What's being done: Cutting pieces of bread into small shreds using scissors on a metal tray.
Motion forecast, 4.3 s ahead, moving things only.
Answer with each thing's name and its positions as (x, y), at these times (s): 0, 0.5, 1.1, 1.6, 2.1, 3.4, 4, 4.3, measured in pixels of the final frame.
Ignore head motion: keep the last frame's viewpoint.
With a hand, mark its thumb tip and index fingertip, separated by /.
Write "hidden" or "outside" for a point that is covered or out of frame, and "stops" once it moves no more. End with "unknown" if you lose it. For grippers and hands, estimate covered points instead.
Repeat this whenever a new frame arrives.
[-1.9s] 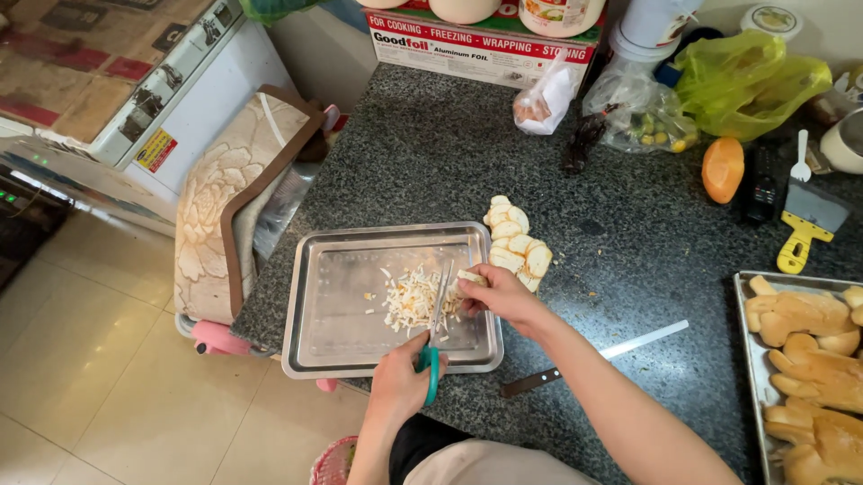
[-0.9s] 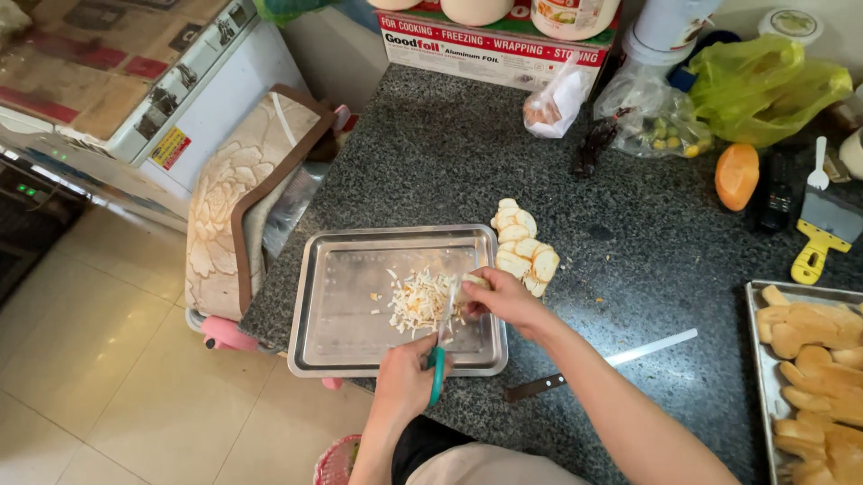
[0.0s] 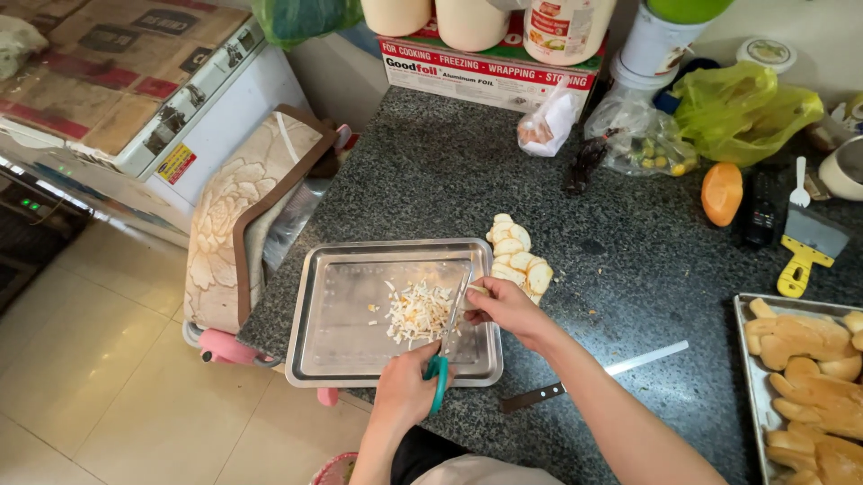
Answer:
left hand: (452, 374)/(441, 347) (447, 379)/(434, 354) (442, 372)/(426, 347) (450, 373)/(439, 347) (446, 372)/(439, 350) (446, 375)/(432, 345) (448, 377)/(436, 352) (446, 380)/(440, 374)

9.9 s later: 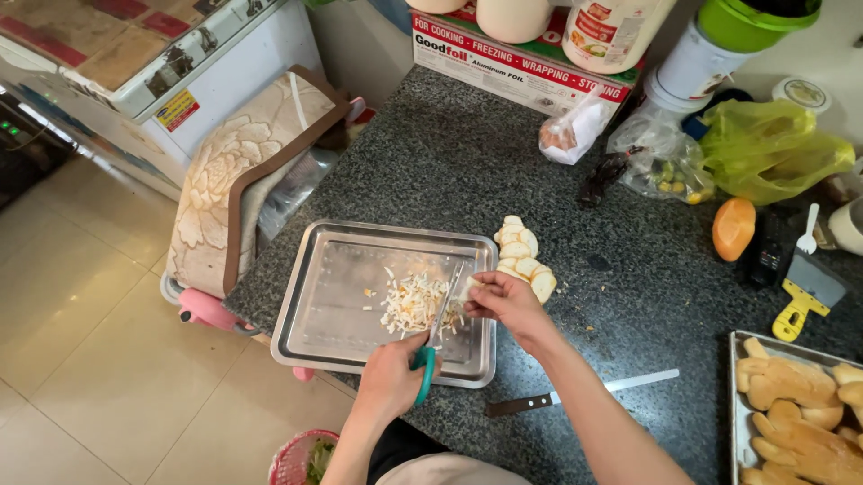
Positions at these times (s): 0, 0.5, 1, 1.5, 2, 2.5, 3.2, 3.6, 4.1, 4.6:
small piece of sliced bread: (469, 287) (476, 290) (471, 296) (467, 298) (465, 305) (463, 303) (467, 299) (470, 292) (482, 278) (477, 289)
left hand: (435, 365)/(430, 338) (447, 370)/(436, 339) (446, 373)/(438, 345) (441, 378)/(436, 358) (442, 376)/(435, 350) (440, 369)/(432, 351) (445, 368)/(437, 341) (448, 361)/(453, 344) (450, 358)/(442, 331) (451, 367)/(438, 335)
right hand: (475, 293)/(472, 282) (478, 292)/(474, 288) (472, 302)/(467, 298) (470, 300)/(464, 299) (468, 307)/(464, 305) (470, 305)/(466, 301) (470, 302)/(466, 300) (476, 296)/(472, 296) (486, 284)/(481, 279) (482, 292)/(477, 290)

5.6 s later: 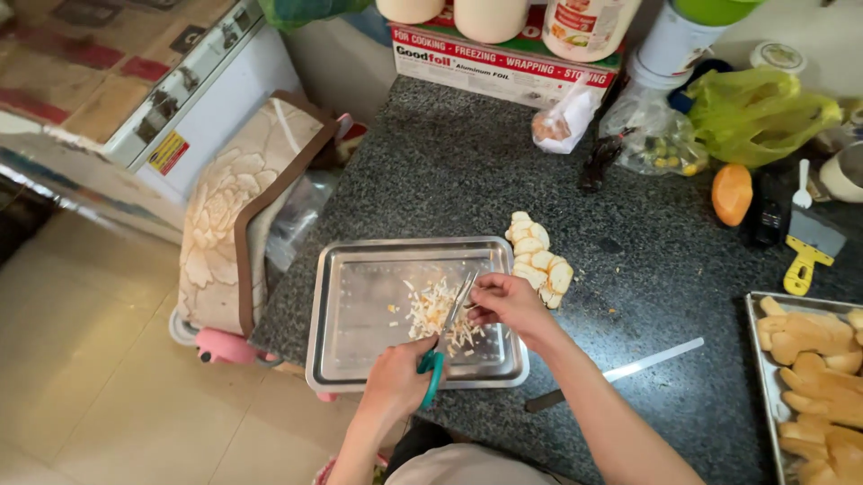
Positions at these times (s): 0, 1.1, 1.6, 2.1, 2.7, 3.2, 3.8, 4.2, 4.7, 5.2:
teal-handled scissors: (441, 344) (420, 330) (434, 333) (430, 331) (418, 326) (412, 346) (405, 344) (418, 341) (411, 346) (401, 340)
small piece of sliced bread: (473, 291) (465, 286) (467, 285) (460, 284) (455, 278) (449, 298) (444, 290) (454, 294) (449, 297) (443, 292)
left hand: (444, 371)/(436, 344) (417, 353)/(421, 330) (439, 358)/(433, 335) (434, 355)/(432, 351) (426, 350)/(418, 326) (410, 371)/(411, 356) (409, 370)/(403, 363) (424, 363)/(423, 351) (413, 371)/(411, 365) (404, 365)/(403, 350)
right hand: (476, 295)/(471, 293) (467, 289)/(469, 283) (468, 282)/(464, 282) (461, 279)/(458, 283) (460, 273)/(456, 270) (452, 298)/(448, 300) (449, 290)/(446, 282) (460, 294)/(455, 287) (451, 297)/(450, 290) (448, 291)/(445, 291)

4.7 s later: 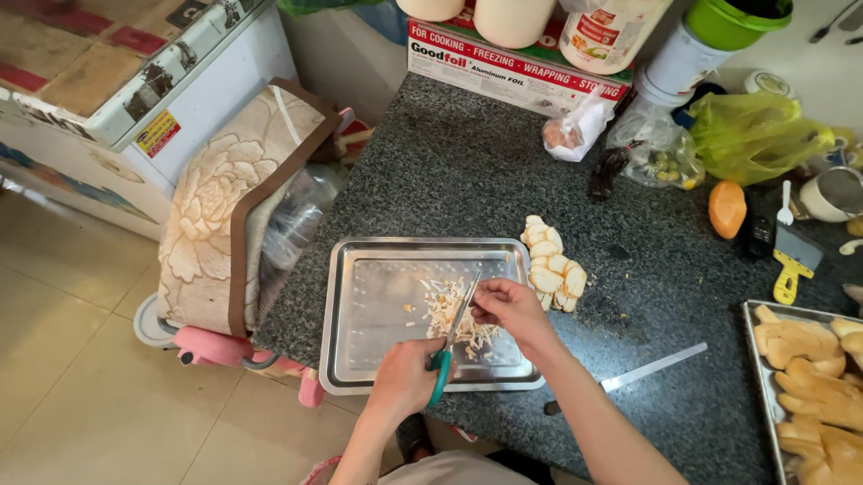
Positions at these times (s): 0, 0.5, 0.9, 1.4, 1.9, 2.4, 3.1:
teal-handled scissors: (446, 345) (435, 339) (440, 339) (451, 333) (455, 329) (448, 331) (447, 341)
small piece of sliced bread: (476, 296) (471, 291) (470, 289) (479, 288) (487, 277) (474, 285) (478, 295)
left hand: (451, 370)/(445, 364) (441, 364)/(435, 350) (448, 364)/(438, 342) (453, 359)/(453, 339) (464, 353)/(452, 329) (456, 357)/(449, 342) (454, 367)/(445, 341)
right hand: (479, 297)/(475, 290) (477, 291)/(472, 291) (475, 288)/(468, 288) (487, 282)/(480, 285) (493, 277)/(485, 274) (479, 283)/(474, 285) (485, 293)/(477, 294)

